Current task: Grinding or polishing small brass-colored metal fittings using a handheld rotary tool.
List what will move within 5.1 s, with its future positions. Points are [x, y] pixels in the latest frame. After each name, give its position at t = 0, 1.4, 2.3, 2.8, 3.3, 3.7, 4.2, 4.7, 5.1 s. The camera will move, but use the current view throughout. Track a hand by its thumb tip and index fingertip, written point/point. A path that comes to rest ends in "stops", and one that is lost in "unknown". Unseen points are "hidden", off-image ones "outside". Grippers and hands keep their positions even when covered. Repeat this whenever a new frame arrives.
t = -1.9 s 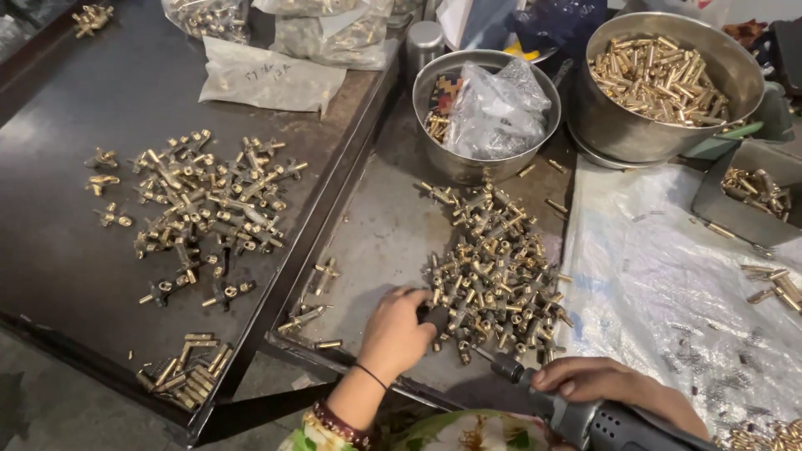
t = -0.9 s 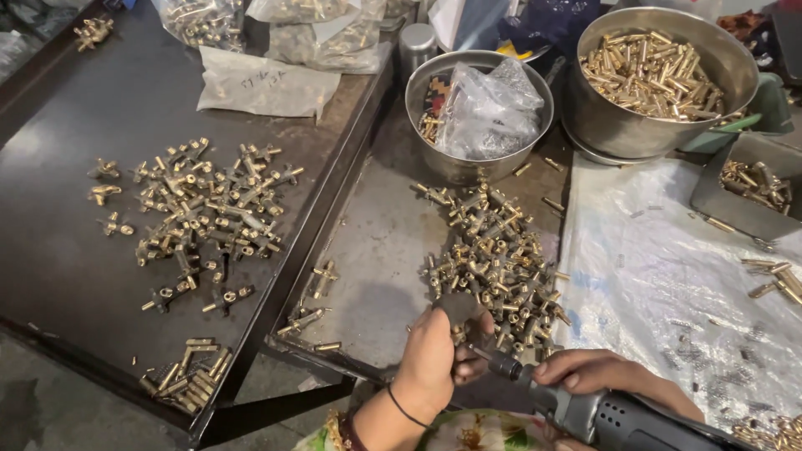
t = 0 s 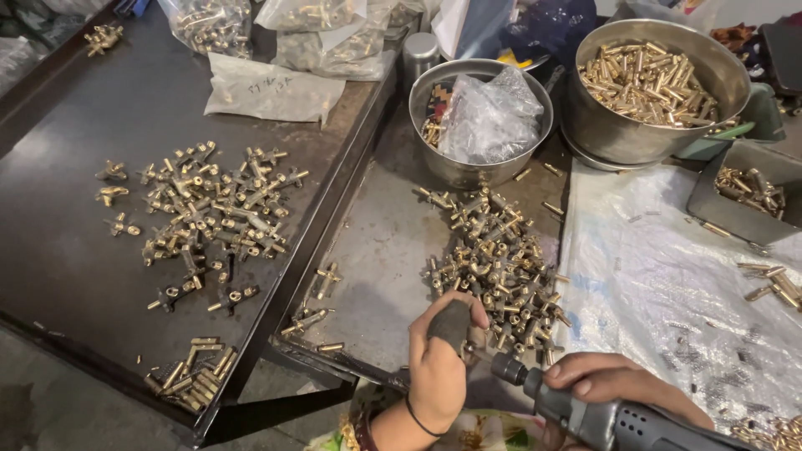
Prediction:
gray handheld rotary tool: [619, 423] [625, 407] [629, 406] [620, 409] [602, 439] [593, 440] [598, 431] [588, 440] [632, 410]
brass valve fitting: [469, 347] [467, 340] [466, 338] [468, 330] [475, 340] [474, 345] hidden hidden hidden
brass valve fitting: hidden hidden hidden hidden hidden hidden hidden [436, 263] [448, 323]
left hand: [456, 309]/[479, 321] [472, 302]/[476, 293] [461, 293]/[466, 320] [469, 291]/[490, 325] [470, 309]/[490, 329] [480, 315]/[498, 336] [347, 277]/[349, 247] [434, 274]/[438, 258] [447, 281]/[454, 300]
right hand: [573, 425]/[581, 390] [567, 413]/[586, 366] [570, 410]/[590, 365] [561, 415]/[577, 366] [606, 393]/[568, 412] outside/[565, 436] [607, 437]/[568, 409] [586, 436]/[555, 418] [568, 406]/[593, 363]

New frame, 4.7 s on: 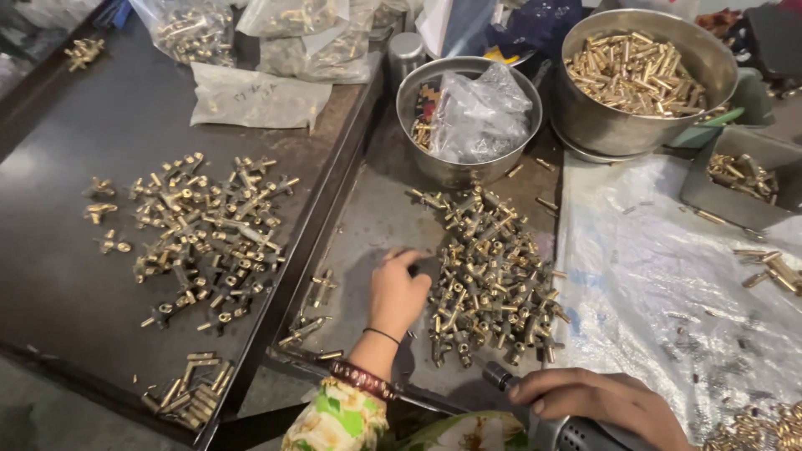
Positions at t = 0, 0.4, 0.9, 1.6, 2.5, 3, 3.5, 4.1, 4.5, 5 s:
gray handheld rotary tool: [576, 435] [618, 402] [624, 401] [640, 372] [593, 408] [618, 393] [617, 399] [603, 427] [585, 450] outside
brass valve fitting: [424, 263] [437, 323] [456, 330] [463, 340] hidden hidden hidden hidden hidden hidden
brass valve fitting: hidden hidden hidden hidden [426, 249] [454, 337] [454, 335] [460, 333] [469, 340] [465, 350]
left hand: [423, 274]/[426, 258] [435, 282]/[442, 300] [454, 285]/[478, 325] [448, 306]/[476, 307] [418, 265]/[418, 245] [449, 283]/[462, 294] [455, 289]/[474, 323] [460, 286]/[481, 332] [467, 309]/[487, 332] [480, 317]/[496, 349]
right hand: [574, 431]/[544, 414] [556, 401]/[578, 357] [566, 418]/[577, 362] [591, 399]/[582, 335] [534, 422]/[546, 374] [556, 403]/[574, 353] [557, 412]/[569, 359] [588, 430]/[569, 403] outside/[558, 435] outside/[551, 441]

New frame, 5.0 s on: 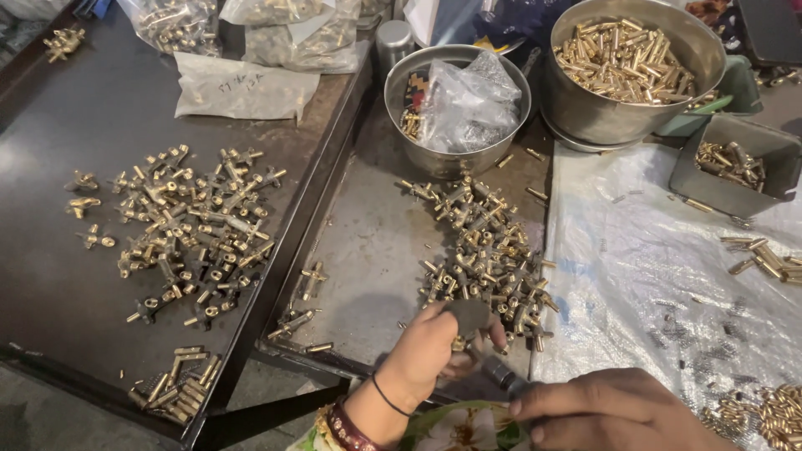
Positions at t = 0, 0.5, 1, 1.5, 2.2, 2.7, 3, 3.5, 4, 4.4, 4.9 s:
gray handheld rotary tool: [579, 441] [567, 433] [562, 431] [613, 395] [633, 375] [630, 389] [637, 376] [613, 398] [617, 392] [632, 382] [636, 380]
brass valve fitting: hidden hidden [412, 263] [442, 304] [455, 314] [460, 326] hidden hidden hidden hidden hidden
brass valve fitting: hidden hidden hidden hidden [404, 284] [404, 284] [404, 284] [409, 268] [454, 326] [455, 324] [463, 335]
left hand: [476, 308]/[492, 340] [414, 276]/[411, 240] [411, 281]/[422, 260] [440, 263]/[448, 289] [446, 270]/[478, 303] [449, 301]/[475, 301] [330, 257]/[335, 221] [411, 282]/[414, 260] [463, 296]/[469, 320] [448, 280]/[474, 314] [446, 304]/[470, 304]
right hand: [572, 450]/[546, 430] [554, 421]/[529, 408] [559, 413]/[531, 415] [558, 398]/[572, 356] [568, 399]/[583, 341] [565, 405]/[579, 348] [574, 389]/[595, 338] [555, 405]/[570, 358] [552, 401]/[568, 353] [568, 408]/[579, 345] [574, 407]/[579, 346]

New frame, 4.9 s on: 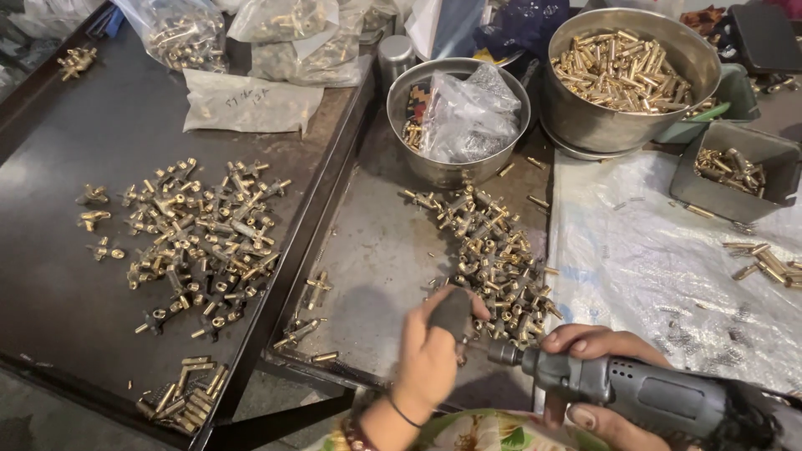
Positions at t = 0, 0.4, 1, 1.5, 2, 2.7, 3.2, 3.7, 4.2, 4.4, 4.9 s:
gray handheld rotary tool: [634, 386] [620, 388] [629, 385] [623, 385] [636, 384] [653, 372] [641, 385] [626, 399] [642, 374] [642, 370] [663, 371]
brass valve fitting: hidden hidden hidden [404, 337] [404, 337] [404, 337] [417, 309] [458, 333] [453, 341] [459, 343] hidden
left hand: [446, 312]/[470, 311] [431, 295]/[425, 263] [459, 296]/[470, 304] [460, 291]/[469, 316] [446, 287]/[475, 317] [301, 275]/[310, 246] [423, 315]/[432, 298] [462, 295]/[476, 330] [445, 295]/[473, 316] [446, 303]/[471, 315] [357, 292]/[374, 272]
right hand: [574, 413]/[578, 352] [563, 407]/[577, 352] [569, 406]/[587, 347] [564, 403]/[575, 350] [576, 406]/[587, 346] [594, 392]/[608, 332] [576, 404]/[591, 350] [561, 416]/[574, 360] [585, 405]/[580, 341] [590, 402]/[581, 334] [604, 390]/[613, 329]

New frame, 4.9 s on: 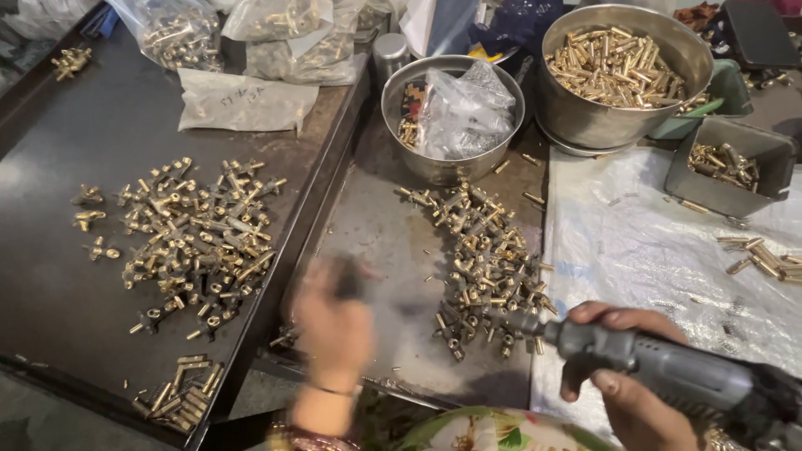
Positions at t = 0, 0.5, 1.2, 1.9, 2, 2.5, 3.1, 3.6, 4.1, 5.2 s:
gray handheld rotary tool: [659, 363] [637, 375] [629, 382] [639, 383] [632, 389] [608, 402] [610, 388] [619, 378] [598, 402] [623, 329]
brass valve fitting: [449, 336] [438, 326] [453, 322] [448, 323] [456, 329] [457, 323] [453, 315] [455, 316] [456, 312] [457, 307]
left hand: [355, 288]/[372, 268] [435, 341]/[428, 308] [458, 281]/[463, 314] [449, 286]/[469, 290] [460, 293]/[474, 295] [456, 283]/[468, 291] [447, 282]/[455, 277] [447, 282]/[455, 273] [450, 282]/[458, 273] [445, 273]/[451, 268]
right hand: [601, 383]/[610, 322] [575, 396]/[589, 340] [564, 396]/[579, 347] [575, 401]/[589, 349] [569, 405]/[584, 355] [543, 406]/[560, 365] [545, 403]/[559, 353] [554, 395]/[571, 339] [532, 406]/[549, 358] [564, 328]/[551, 294]

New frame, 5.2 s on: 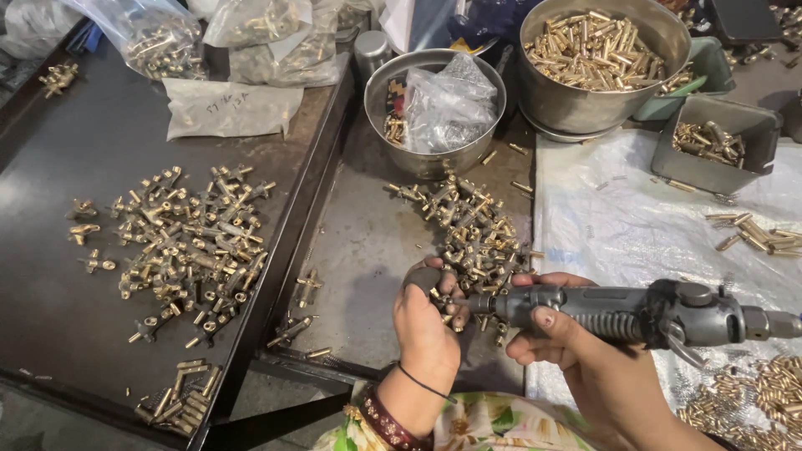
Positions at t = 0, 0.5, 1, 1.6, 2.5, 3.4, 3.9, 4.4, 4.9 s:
gray handheld rotary tool: [604, 313] [602, 315] [609, 337] [626, 336] [590, 378] [581, 420] [563, 423] [565, 423] [575, 407]
brass valve fitting: hidden hidden hidden hidden hidden hidden hidden [418, 288] [393, 308]
left hand: [430, 268]/[436, 263] [423, 271]/[429, 261] [427, 266]/[435, 263] [372, 282]/[379, 244] [446, 288]/[459, 319] [441, 298]/[460, 318] [311, 263]/[311, 222] [433, 327]/[441, 314] [381, 331]/[402, 286]
right hand: [546, 316]/[534, 283] [540, 315]/[530, 283] [530, 341]/[530, 292] [552, 342]/[562, 293] [530, 401]/[536, 348] [527, 431]/[531, 389] [519, 440]/[518, 395] [564, 417]/[533, 399] [528, 424]/[537, 378]

